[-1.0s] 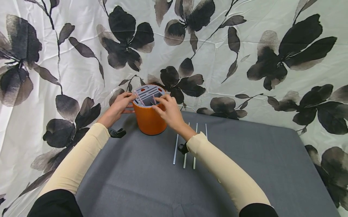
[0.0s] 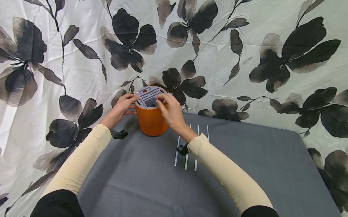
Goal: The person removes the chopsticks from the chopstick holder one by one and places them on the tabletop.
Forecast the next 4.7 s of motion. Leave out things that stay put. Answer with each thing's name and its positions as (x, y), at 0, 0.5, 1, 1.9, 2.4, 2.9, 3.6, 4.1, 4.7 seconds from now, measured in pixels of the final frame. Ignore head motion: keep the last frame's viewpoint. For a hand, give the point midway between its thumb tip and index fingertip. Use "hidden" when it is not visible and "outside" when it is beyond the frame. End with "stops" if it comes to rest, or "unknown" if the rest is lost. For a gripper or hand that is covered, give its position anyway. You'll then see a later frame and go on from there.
pink chopstick: (162, 101) (162, 100) (174, 93) (203, 112) (214, 129) (219, 144) (222, 151) stops
right hand: (159, 100) (167, 98) (179, 90) (213, 95) (220, 113) (224, 126) (224, 136) (223, 137) (216, 132)

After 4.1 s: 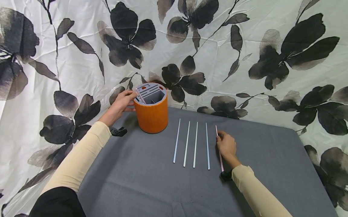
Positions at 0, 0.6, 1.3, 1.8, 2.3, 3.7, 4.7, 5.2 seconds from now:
pink chopstick: (141, 96) (141, 96) (141, 96) (141, 96) (141, 96) (159, 85) (191, 88) (214, 123)
right hand: (222, 134) (216, 129) (184, 113) (159, 104) (148, 101) (161, 84) (201, 77) (216, 109)

